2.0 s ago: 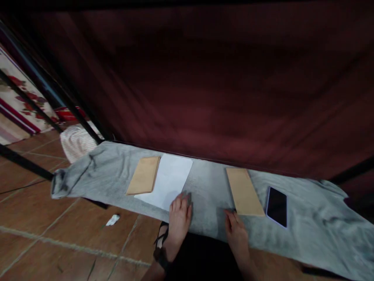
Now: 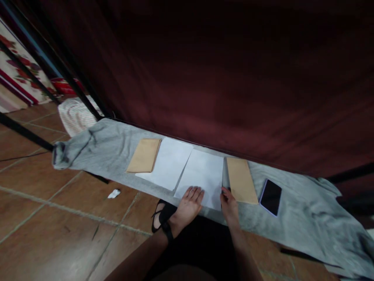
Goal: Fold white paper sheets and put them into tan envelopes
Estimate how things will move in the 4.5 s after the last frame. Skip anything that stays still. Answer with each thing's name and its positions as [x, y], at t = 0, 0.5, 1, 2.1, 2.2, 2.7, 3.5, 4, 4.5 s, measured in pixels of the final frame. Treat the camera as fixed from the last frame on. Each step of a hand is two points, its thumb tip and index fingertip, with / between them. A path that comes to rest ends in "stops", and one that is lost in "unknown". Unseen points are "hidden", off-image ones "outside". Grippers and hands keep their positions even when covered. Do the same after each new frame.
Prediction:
left hand: [201, 204]/[205, 193] [193, 196]/[204, 190] [194, 198]/[201, 189] [201, 171]/[198, 162] [200, 170]/[196, 162] [195, 187]/[194, 175] [194, 193]/[195, 179] stops
right hand: [223, 194]/[220, 188] [216, 197]/[215, 188] [208, 200]/[209, 189] [208, 198]/[208, 188] [208, 198]/[208, 188] [209, 198]/[209, 188] [209, 177]/[213, 169] [206, 175]/[210, 167] [206, 189]/[210, 178]

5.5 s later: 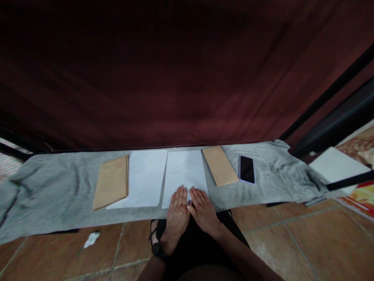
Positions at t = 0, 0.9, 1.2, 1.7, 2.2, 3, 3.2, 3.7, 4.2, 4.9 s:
left hand: [186, 205]/[187, 190] [184, 177]/[183, 167] [179, 176]/[174, 168] [180, 175]/[175, 166] [180, 175]/[175, 167] [177, 171]/[173, 163] [175, 190]/[171, 180] [166, 209]/[163, 200] [166, 214]/[161, 202] [164, 207]/[161, 193]
right hand: [189, 207]/[189, 192] [188, 176]/[188, 168] [195, 173]/[198, 165] [196, 160]/[199, 155] [194, 165]/[196, 157] [191, 161]/[196, 154] [192, 162]/[194, 154] [199, 200]/[195, 188] [208, 209]/[198, 195] [207, 198]/[203, 197]

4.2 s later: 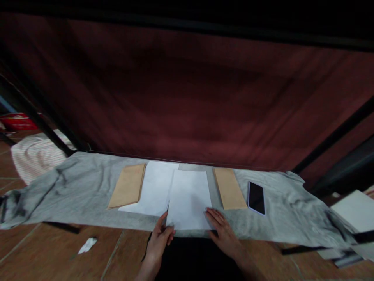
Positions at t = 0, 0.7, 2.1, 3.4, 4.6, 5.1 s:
left hand: [173, 225]/[168, 214] [172, 217]/[172, 203] [178, 190]/[177, 192] [177, 188]/[175, 187] [188, 196]/[187, 185] [189, 195]/[187, 184]
right hand: [213, 231]/[205, 214] [214, 217]/[209, 216] [209, 196]/[213, 187] [197, 198]/[199, 188] [192, 189]/[193, 181] [203, 190]/[208, 182]

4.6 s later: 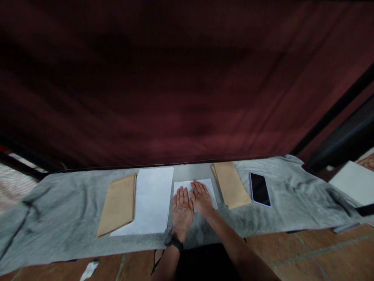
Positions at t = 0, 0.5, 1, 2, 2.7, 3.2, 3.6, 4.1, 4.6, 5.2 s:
white paper sheet: [195, 195] [194, 195] [194, 195] [194, 195] [194, 196] [195, 196] [195, 197] [200, 197] [197, 203] [198, 199]
left hand: [188, 202]/[186, 190] [190, 200]/[185, 189] [190, 199]/[185, 189] [190, 202]/[184, 191] [187, 214]/[181, 201] [187, 214]/[180, 202] [181, 206]/[178, 202] [192, 207]/[187, 199] [183, 208]/[181, 203] [178, 203]/[173, 202]
right hand: [192, 193]/[192, 184] [204, 192]/[207, 182] [200, 204]/[201, 192] [201, 204]/[201, 192] [207, 210]/[210, 196] [201, 223]/[203, 208] [209, 223]/[212, 208] [205, 217]/[202, 201] [212, 200]/[206, 198] [211, 197]/[209, 195]

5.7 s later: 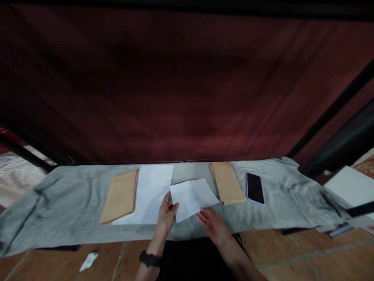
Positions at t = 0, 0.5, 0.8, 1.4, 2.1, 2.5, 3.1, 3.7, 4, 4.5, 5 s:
white paper sheet: [192, 198] [194, 196] [194, 197] [193, 196] [194, 197] [193, 198] [193, 197] [194, 197] [193, 197] [196, 186] [195, 197]
left hand: [181, 203]/[174, 192] [178, 198]/[177, 185] [199, 202]/[197, 191] [188, 201]/[183, 190] [186, 202]/[181, 191] [196, 194]/[192, 185] [190, 215]/[190, 201] [188, 214]/[197, 206] [189, 215]/[196, 204] [176, 197]/[174, 191] [175, 193]/[174, 195]
right hand: [205, 209]/[203, 211] [199, 205]/[196, 195] [199, 207]/[196, 195] [206, 206]/[208, 193] [201, 197]/[204, 186] [202, 197]/[204, 187] [202, 200]/[204, 188] [211, 213]/[204, 205] [214, 211]/[206, 208] [219, 185]/[213, 184] [216, 198]/[215, 200]

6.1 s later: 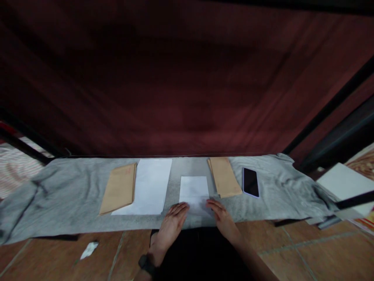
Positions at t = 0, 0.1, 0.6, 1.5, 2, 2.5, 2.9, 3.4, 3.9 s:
white paper sheet: [194, 197] [194, 197] [195, 192] [195, 187] stops
left hand: [183, 217]/[191, 209] [179, 218]/[190, 208] [182, 204]/[183, 203] [183, 187]/[182, 187] [184, 185]/[181, 186] [184, 184]/[181, 183] [184, 184]/[182, 183] [195, 190]/[192, 180] [194, 190]/[190, 180]
right hand: [217, 214]/[205, 206] [216, 215]/[203, 207] [210, 203]/[208, 207] [207, 191]/[209, 185] [207, 191]/[207, 186] [198, 193]/[198, 183] [197, 194]/[198, 183] [200, 193]/[199, 183] [199, 190]/[201, 181]

